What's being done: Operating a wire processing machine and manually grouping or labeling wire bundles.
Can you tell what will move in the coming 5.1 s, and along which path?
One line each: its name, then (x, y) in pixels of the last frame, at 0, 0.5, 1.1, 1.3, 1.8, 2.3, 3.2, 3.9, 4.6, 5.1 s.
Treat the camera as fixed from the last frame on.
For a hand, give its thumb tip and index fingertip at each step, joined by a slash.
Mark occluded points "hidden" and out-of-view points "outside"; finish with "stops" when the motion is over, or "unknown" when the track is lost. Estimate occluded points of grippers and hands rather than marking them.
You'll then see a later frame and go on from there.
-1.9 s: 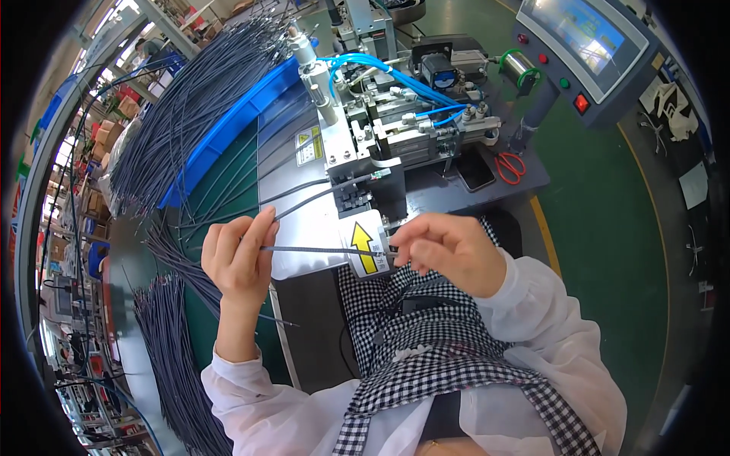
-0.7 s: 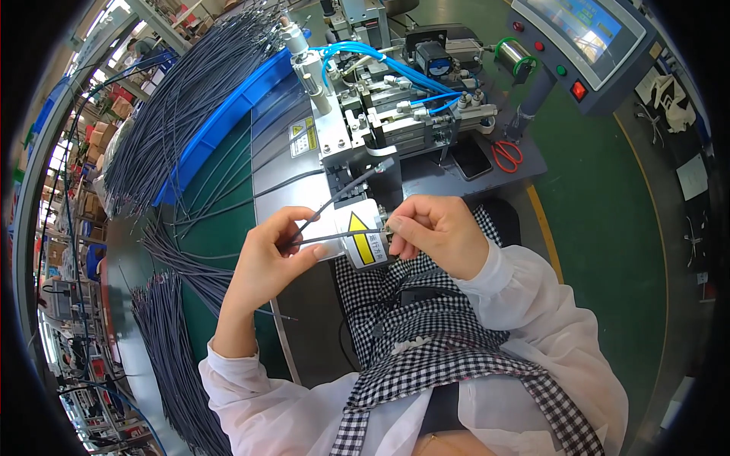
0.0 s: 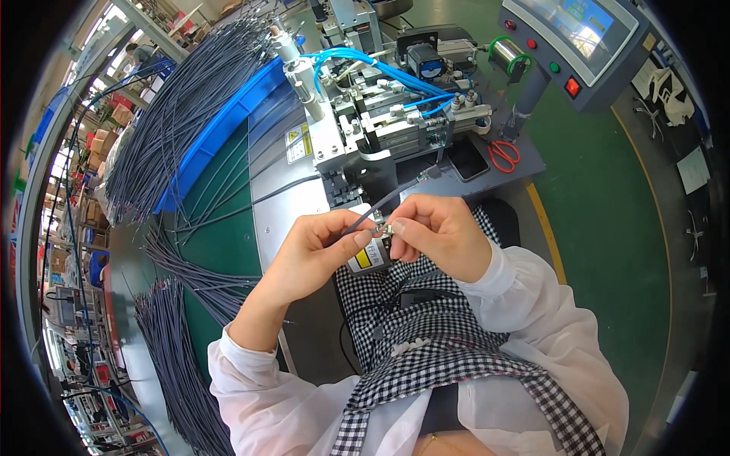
dark cable with metal connector: (291, 264) (293, 265) (293, 271) (295, 273) (298, 272) (273, 259) (155, 201) (178, 73) hidden hidden
dark cable with metal connector: (340, 235) (346, 238) (349, 241) (352, 243) (354, 239) (323, 238) (167, 183) (182, 68) hidden hidden
left hand: (370, 235)/(376, 232) (372, 238)/(381, 239) (375, 243)/(380, 246) (379, 245)/(382, 249) (379, 239)/(381, 248) (378, 229)/(378, 210) (198, 167)/(202, 148) (179, 80)/(176, 72) (142, 206)/(143, 208) (193, 210)/(178, 205)
right hand: (396, 223)/(390, 232) (398, 222)/(396, 232) (396, 228)/(398, 238) (398, 230)/(402, 241) (399, 230)/(401, 239) (451, 186)/(447, 197) (464, 146)/(436, 136) (438, 283)/(439, 276) (447, 282)/(445, 274) (433, 264)/(440, 258)

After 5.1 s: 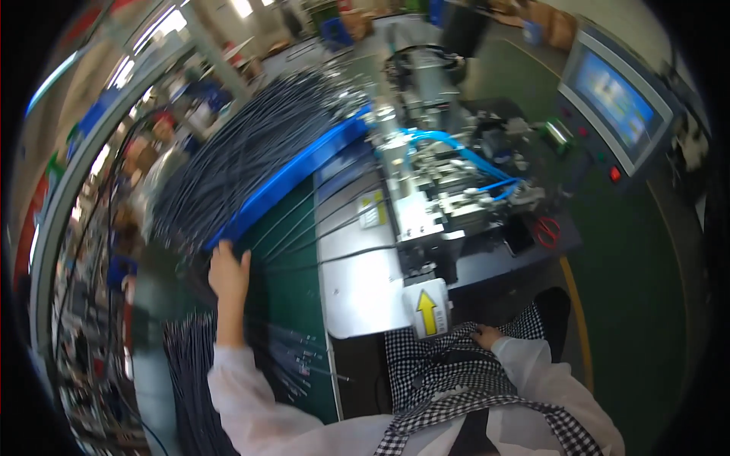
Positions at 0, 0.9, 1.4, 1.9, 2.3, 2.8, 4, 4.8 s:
small bundle of dark cables with stripped colored ends: (245, 328) (245, 328) (245, 328) (245, 328) (245, 328) (250, 313) (290, 327) (182, 300)
left hand: (246, 254)/(231, 245) (335, 399)/(315, 370) (335, 397)/(317, 367) (351, 396)/(325, 370) (343, 397)/(326, 373) (246, 315)/(254, 295) (300, 339)/(307, 324) (191, 288)/(194, 286)
right hand: (470, 330)/(476, 324) (430, 356)/(438, 357) (417, 346)/(424, 351) unknown

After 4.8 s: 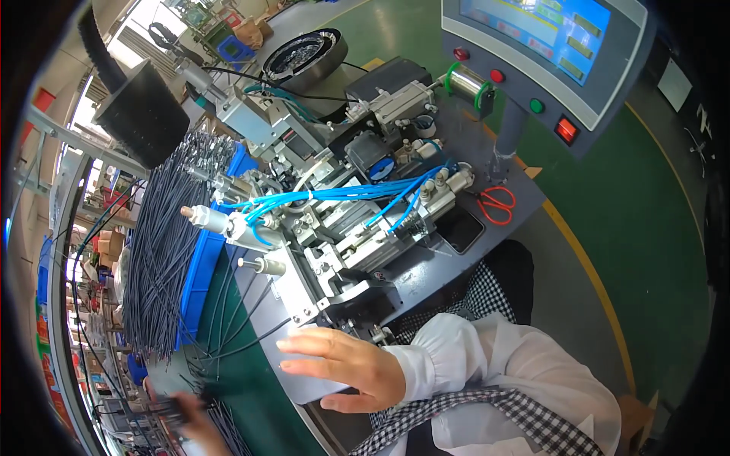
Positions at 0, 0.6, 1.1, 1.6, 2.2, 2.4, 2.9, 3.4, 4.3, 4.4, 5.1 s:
small bundle of dark cables with stripped colored ends: (177, 408) (195, 407) (277, 385) (285, 385) (295, 379) (291, 376) (290, 376) (289, 374) (289, 377) (286, 376) (292, 359)
single dark cable with stripped end: hidden hidden hidden hidden (301, 370) (297, 369) (296, 368) (291, 370) (292, 381) (290, 380) (289, 360)
left hand: (178, 397)/(180, 392) (213, 397)/(203, 386) (330, 382)/(329, 366) (342, 375)/(343, 359) (344, 362)/(338, 350) (342, 359)/(334, 346) (340, 356)/(332, 349) (341, 357)/(336, 346) (348, 374)/(342, 358) (344, 374)/(337, 359) (339, 344)/(338, 337)
right hand: (323, 396)/(290, 363) (344, 377)/(325, 363) (345, 388)/(320, 358) (359, 367)/(332, 325) (365, 344)/(361, 338) (363, 340)/(360, 333) (366, 337)/(360, 331) (369, 333)/(361, 331) (370, 344)/(365, 343) (372, 348)/(368, 347) (373, 319)/(376, 318)

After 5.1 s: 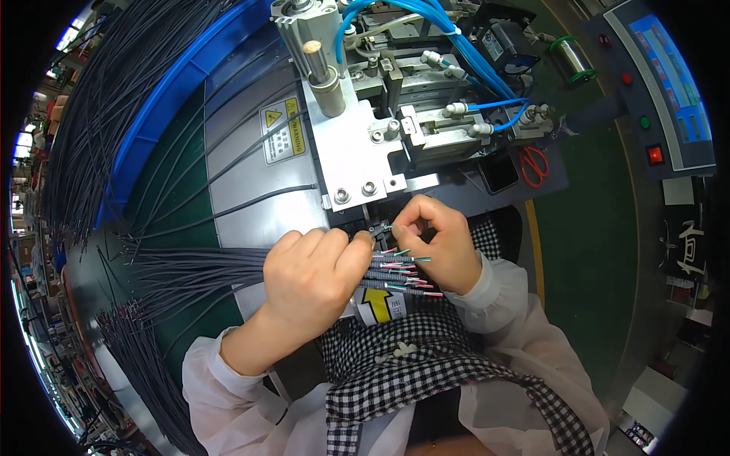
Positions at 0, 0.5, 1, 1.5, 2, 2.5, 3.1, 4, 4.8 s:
small bundle of dark cables with stripped colored ends: (274, 267) (272, 265) (275, 263) (231, 265) (250, 276) (261, 280) (263, 280) (264, 278) (271, 263)
single dark cable with stripped end: (274, 268) (272, 267) (271, 268) (258, 256) (241, 256) stops
single dark cable with stripped end: hidden hidden hidden hidden hidden (275, 284) (276, 286) (279, 286) (275, 263)
left hand: (353, 255)/(358, 244) (359, 252)/(361, 242) (358, 251)/(363, 241) (308, 266)/(324, 239) (335, 285)/(351, 256) (347, 281)/(353, 264) (355, 281)/(356, 266) (354, 290)/(359, 272) (354, 258)/(362, 239)
right hand: (396, 231)/(402, 232) (395, 226)/(400, 225) (396, 228)/(395, 230) (393, 221)/(391, 230) (391, 265)/(381, 259) (399, 257)/(394, 247) (397, 249)/(392, 239) (406, 263)/(399, 263) (399, 229)/(404, 227)

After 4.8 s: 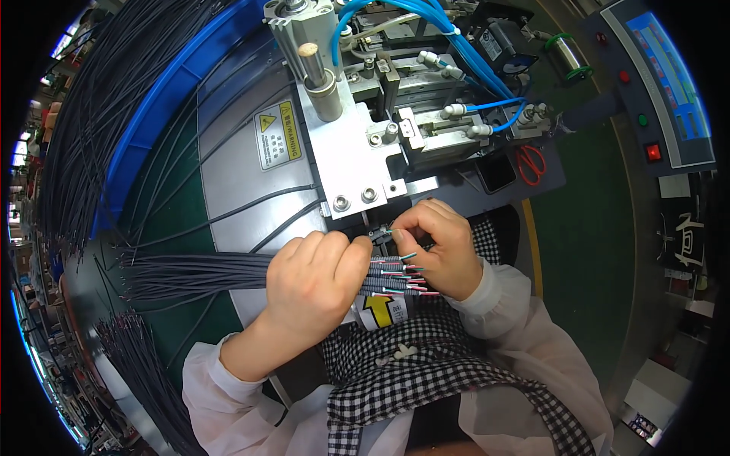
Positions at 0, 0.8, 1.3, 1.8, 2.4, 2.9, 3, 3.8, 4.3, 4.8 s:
small bundle of dark cables with stripped colored ends: (270, 271) (271, 273) (273, 273) (272, 270) (228, 270) (261, 278) (261, 277) (272, 279) (268, 271) (273, 273)
single dark cable with stripped end: (274, 271) (274, 273) (275, 273) (274, 270) (223, 246) stops
left hand: (353, 263)/(361, 244) (358, 262)/(359, 249) (358, 261)/(362, 249) (357, 259)/(361, 244) (315, 262)/(326, 237) (356, 268)/(358, 252) (357, 263)/(355, 250) (367, 269)/(359, 267) (351, 269)/(372, 241) (353, 269)/(375, 237)
right hand: (398, 233)/(403, 231) (395, 232)/(398, 229) (392, 232)/(398, 227) (396, 231)/(394, 235) (402, 242)/(402, 238) (390, 256)/(386, 245) (392, 254)/(387, 243) (392, 247)/(395, 246) (398, 233)/(403, 233) (395, 232)/(399, 232)

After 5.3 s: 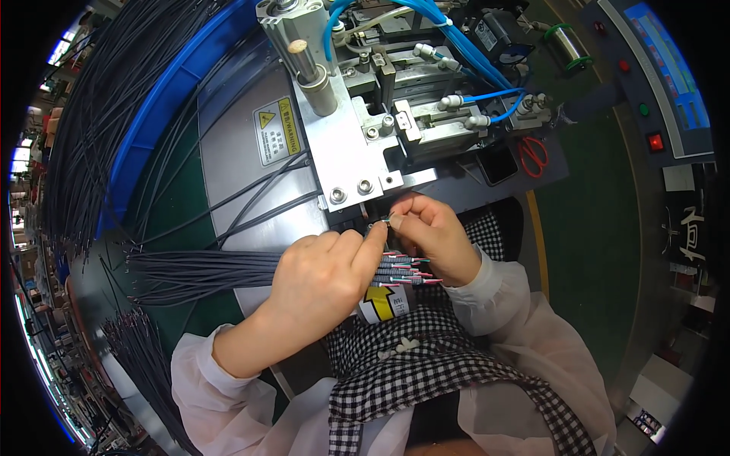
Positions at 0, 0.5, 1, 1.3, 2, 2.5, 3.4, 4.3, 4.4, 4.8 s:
small bundle of dark cables with stripped colored ends: (277, 268) (277, 265) (265, 260) (238, 266) (265, 280) (260, 277) (255, 285) (269, 269) stops
single dark cable with stripped end: (274, 255) (274, 251) (265, 245) (254, 250) (225, 227) stops
single dark cable with stripped end: hidden hidden hidden hidden hidden (265, 266) (265, 284) (272, 260) stops
left hand: (359, 262)/(379, 226) (361, 260)/(377, 231) (342, 261)/(369, 229) (317, 263)/(334, 236) (356, 285)/(370, 248) (351, 271)/(350, 249) (355, 275)/(345, 270) (362, 262)/(361, 254) (364, 255)/(361, 251) (362, 250)/(359, 244)
right hand: (392, 220)/(390, 217) (392, 216)/(388, 218) (390, 216)/(384, 219) (389, 217)/(386, 218) (377, 280)/(368, 274) (393, 248)/(390, 237) (396, 251)/(389, 240) (401, 236)/(395, 231) (397, 233)/(395, 230) (393, 226)/(396, 224)

